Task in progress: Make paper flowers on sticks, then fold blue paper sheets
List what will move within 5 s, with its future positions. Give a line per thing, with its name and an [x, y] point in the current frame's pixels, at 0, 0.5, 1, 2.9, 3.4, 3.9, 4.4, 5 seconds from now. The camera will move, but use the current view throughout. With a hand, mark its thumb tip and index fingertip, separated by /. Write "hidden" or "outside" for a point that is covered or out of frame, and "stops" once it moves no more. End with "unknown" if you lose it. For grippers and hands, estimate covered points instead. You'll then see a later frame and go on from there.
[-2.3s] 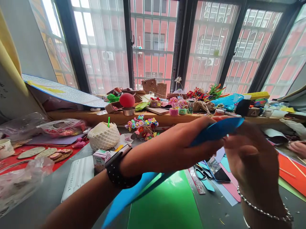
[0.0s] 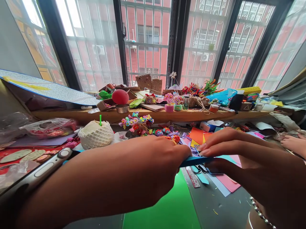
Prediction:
blue paper sheet: [190, 162] [190, 165] [190, 169] [191, 167] [192, 167] [190, 169] [136, 160] [165, 161]
left hand: [176, 173]/[193, 177] [172, 170]/[181, 175] [164, 172]/[182, 177] [164, 171]/[185, 189] [167, 172]/[188, 189] [166, 173]/[185, 191] [180, 128]/[205, 122] [178, 106]/[184, 97]
right hand: [208, 164]/[205, 158] [216, 163]/[215, 165] [216, 164]/[206, 166] unknown

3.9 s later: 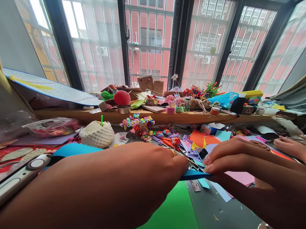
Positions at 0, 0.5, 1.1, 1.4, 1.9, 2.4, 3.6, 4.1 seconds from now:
blue paper sheet: [190, 175] [135, 164] [165, 165] [177, 152] [180, 152] stops
left hand: [165, 178]/[185, 198] [181, 133]/[206, 127] [179, 109]/[185, 100] [165, 136]/[164, 134] [165, 137]/[162, 137] [165, 140]/[163, 139] [165, 140]/[164, 142] [165, 141]/[164, 142]
right hand: [215, 164]/[215, 177] [198, 147]/[190, 127] [182, 137]/[178, 132] [189, 129]/[186, 127] [190, 128]/[187, 125] [191, 128]/[190, 124] stops

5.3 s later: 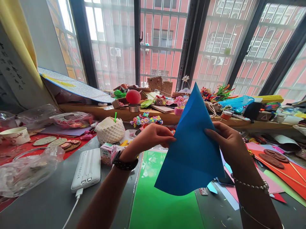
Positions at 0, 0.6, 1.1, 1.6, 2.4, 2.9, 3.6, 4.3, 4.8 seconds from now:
blue paper sheet: [192, 150] [190, 156] [189, 156] [190, 157] [190, 157] [179, 173] [171, 185] [168, 185] [166, 184]
left hand: [177, 141]/[176, 142] [175, 138]/[172, 139] [175, 139]/[172, 139] [174, 145]/[170, 146] [175, 145]/[170, 146] [162, 156]/[158, 155] [154, 172]/[149, 172] [151, 172]/[147, 171] [150, 171]/[146, 171]
right hand: [205, 130]/[204, 126] [204, 137]/[199, 135] [203, 138]/[201, 136] [203, 138]/[202, 137] [204, 137]/[203, 136] [192, 152]/[188, 155] [184, 172]/[185, 175] [185, 178]/[188, 183] [185, 181]/[188, 183]

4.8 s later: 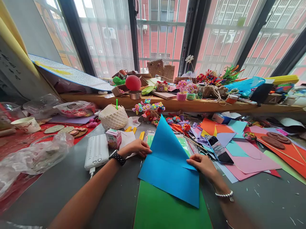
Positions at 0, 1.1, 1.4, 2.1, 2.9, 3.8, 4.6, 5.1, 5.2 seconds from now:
blue paper sheet: [169, 163] [164, 170] [164, 170] [163, 170] [165, 167] [164, 166] [163, 160] stops
left hand: [153, 153]/[150, 153] [150, 153]/[146, 145] [150, 153]/[145, 144] [147, 150]/[143, 143] [171, 189]/[176, 165] [182, 189]/[180, 163] [180, 186]/[182, 168] stops
right hand: [187, 161]/[189, 162] [182, 173]/[174, 164] [181, 175]/[175, 164] [181, 175]/[174, 164] [183, 178]/[175, 165] [193, 196]/[185, 178] [187, 189]/[182, 162] [175, 159]/[170, 144] [173, 155]/[169, 141]

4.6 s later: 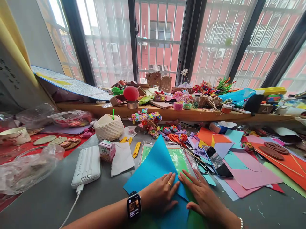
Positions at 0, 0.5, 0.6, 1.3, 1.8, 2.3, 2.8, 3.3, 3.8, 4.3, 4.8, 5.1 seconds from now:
blue paper sheet: [159, 175] [159, 176] [159, 176] [154, 186] [154, 189] [154, 190] [154, 186] [154, 184] [155, 191] [158, 193] [162, 194] [162, 194]
left hand: [177, 206]/[180, 183] [177, 206]/[180, 183] [177, 206]/[180, 183] [172, 208]/[179, 197] [175, 214]/[187, 195] stops
right hand: [186, 210]/[179, 176] [172, 173]/[167, 156] [169, 168]/[166, 153] [167, 169]/[165, 155] [172, 164]/[168, 154] [167, 154]/[168, 146] [170, 149]/[170, 145] [169, 148]/[169, 146] [171, 145]/[171, 145] [166, 152]/[170, 155] stops

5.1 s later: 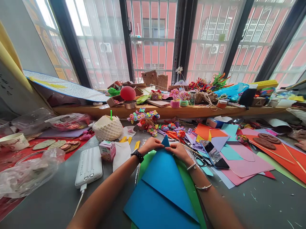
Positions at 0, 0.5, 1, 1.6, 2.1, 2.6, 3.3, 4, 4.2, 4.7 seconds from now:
blue paper sheet: [163, 188] [171, 182] [176, 182] [178, 181] [176, 186] [171, 186] [170, 186] [173, 183] [176, 181] [174, 185]
left hand: [166, 147]/[160, 148] [160, 142]/[156, 144] [157, 134]/[157, 140] [157, 133]/[159, 135] [154, 136]/[158, 136] [154, 136]/[158, 135] [159, 140]/[161, 138] [162, 133]/[163, 132] [166, 128]/[167, 127] [170, 128]/[173, 127]
right hand: [165, 148]/[168, 153] [173, 184]/[168, 154] [190, 159]/[183, 152] [189, 156]/[189, 149] [191, 164]/[181, 155] [183, 172]/[169, 167] [182, 179]/[167, 168] [173, 160]/[172, 146] [171, 145]/[170, 143] [174, 150]/[171, 150]

